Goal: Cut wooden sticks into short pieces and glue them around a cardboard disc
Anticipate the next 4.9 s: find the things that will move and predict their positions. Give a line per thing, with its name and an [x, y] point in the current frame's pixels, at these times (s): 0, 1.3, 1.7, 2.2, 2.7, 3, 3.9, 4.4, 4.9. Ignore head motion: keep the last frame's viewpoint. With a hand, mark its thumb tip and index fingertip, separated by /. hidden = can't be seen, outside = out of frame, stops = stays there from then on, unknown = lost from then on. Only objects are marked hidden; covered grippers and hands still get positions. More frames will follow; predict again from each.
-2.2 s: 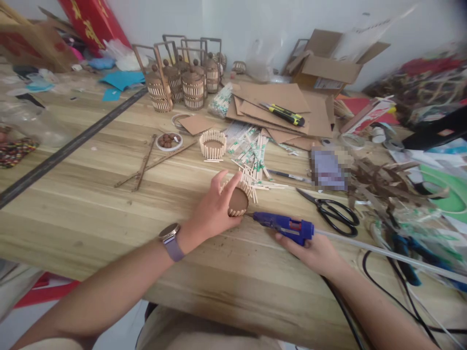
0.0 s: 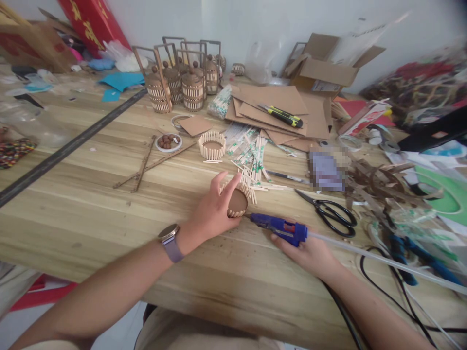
blue hot glue gun: [282, 228] [282, 247] stops
short wooden stick: [253, 195] [253, 195] [254, 199] [260, 209] [264, 205] [258, 207] [247, 214] stops
right hand: [271, 233]/[269, 233] [285, 234]/[302, 244] [264, 200]/[250, 199] [264, 208]/[258, 210] [264, 199]/[266, 201] [259, 204]/[259, 200] [252, 214]/[243, 212] stops

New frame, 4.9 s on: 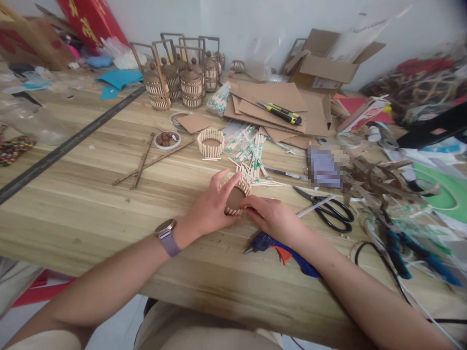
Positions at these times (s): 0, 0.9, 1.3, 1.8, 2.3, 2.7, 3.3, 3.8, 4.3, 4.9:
blue hot glue gun: [279, 244] [279, 244] [279, 244] [279, 244] [280, 240] [302, 214] [292, 214] [286, 222] [283, 220] [278, 222]
short wooden stick: hidden [357, 293] [349, 288] [336, 261] [253, 198] stops
left hand: [238, 217]/[241, 172] [236, 216]/[234, 170] [237, 216]/[236, 171] [238, 215]/[236, 171] [236, 212]/[236, 172] [235, 212]/[233, 170] stops
right hand: [247, 209]/[241, 212] [355, 273]/[345, 273] [356, 283]/[363, 297] [338, 257]/[337, 265] [287, 254]/[293, 250] [306, 232]/[310, 227] [276, 224]/[276, 224] [273, 230]/[266, 225] [270, 229]/[265, 225] [268, 229]/[262, 225]

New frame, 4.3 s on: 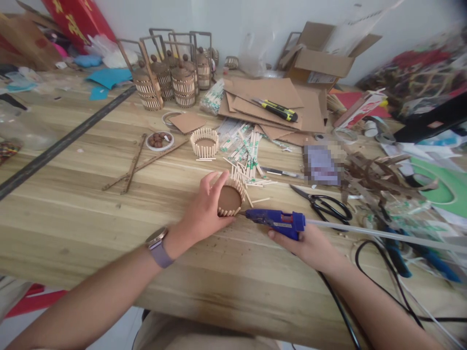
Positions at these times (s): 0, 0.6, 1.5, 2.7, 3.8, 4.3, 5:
blue hot glue gun: [280, 222] [275, 224] [276, 225] [275, 225] [274, 250] stops
short wooden stick: [260, 199] [260, 199] [260, 199] [260, 199] [260, 199] [259, 204] [240, 211]
right hand: [267, 231]/[262, 226] [265, 232]/[259, 227] [266, 232]/[261, 230] [264, 231]/[255, 224] [283, 228]/[292, 241] [263, 205]/[257, 203] [243, 211]/[241, 213]

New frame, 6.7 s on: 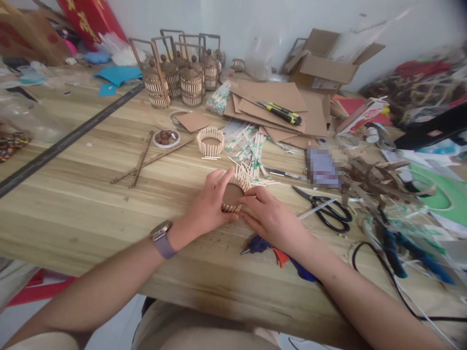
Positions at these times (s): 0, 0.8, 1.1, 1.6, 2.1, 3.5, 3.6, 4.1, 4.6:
blue hot glue gun: [277, 248] [277, 248] [277, 248] [277, 248] [285, 237] [282, 223] stops
right hand: [244, 211]/[239, 206] [241, 209]/[239, 213] [242, 210]/[237, 211] [284, 245]/[292, 247] [295, 253]/[297, 251] [269, 228]/[266, 228] stops

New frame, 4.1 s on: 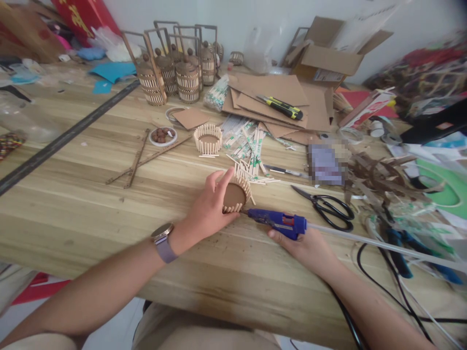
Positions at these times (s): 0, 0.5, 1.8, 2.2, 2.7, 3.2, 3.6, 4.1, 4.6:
blue hot glue gun: [281, 223] [281, 222] [275, 239] stops
short wooden stick: [252, 197] [252, 197] [252, 197] [255, 193] [266, 191] [250, 206] [244, 210] [242, 210] [241, 209]
right hand: [268, 228]/[264, 225] [268, 228]/[264, 225] [273, 211]/[285, 218] [262, 199]/[256, 191] [268, 197]/[267, 201] [253, 208]/[249, 210] [251, 209]/[244, 212] [247, 207]/[240, 210] [246, 205]/[238, 207]

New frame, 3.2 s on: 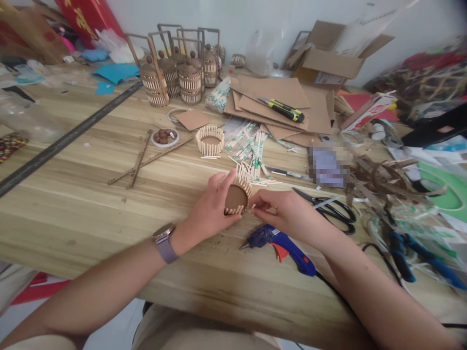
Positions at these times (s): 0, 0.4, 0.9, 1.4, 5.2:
blue hot glue gun: [277, 241] [277, 241] [277, 241] [277, 241] [309, 215]
short wooden stick: [252, 207] [246, 211] [244, 211] [242, 210] hidden
right hand: [254, 209]/[250, 211] [253, 211]/[246, 214] [249, 209]/[242, 212] [247, 206]/[240, 208] [291, 224]/[287, 227]

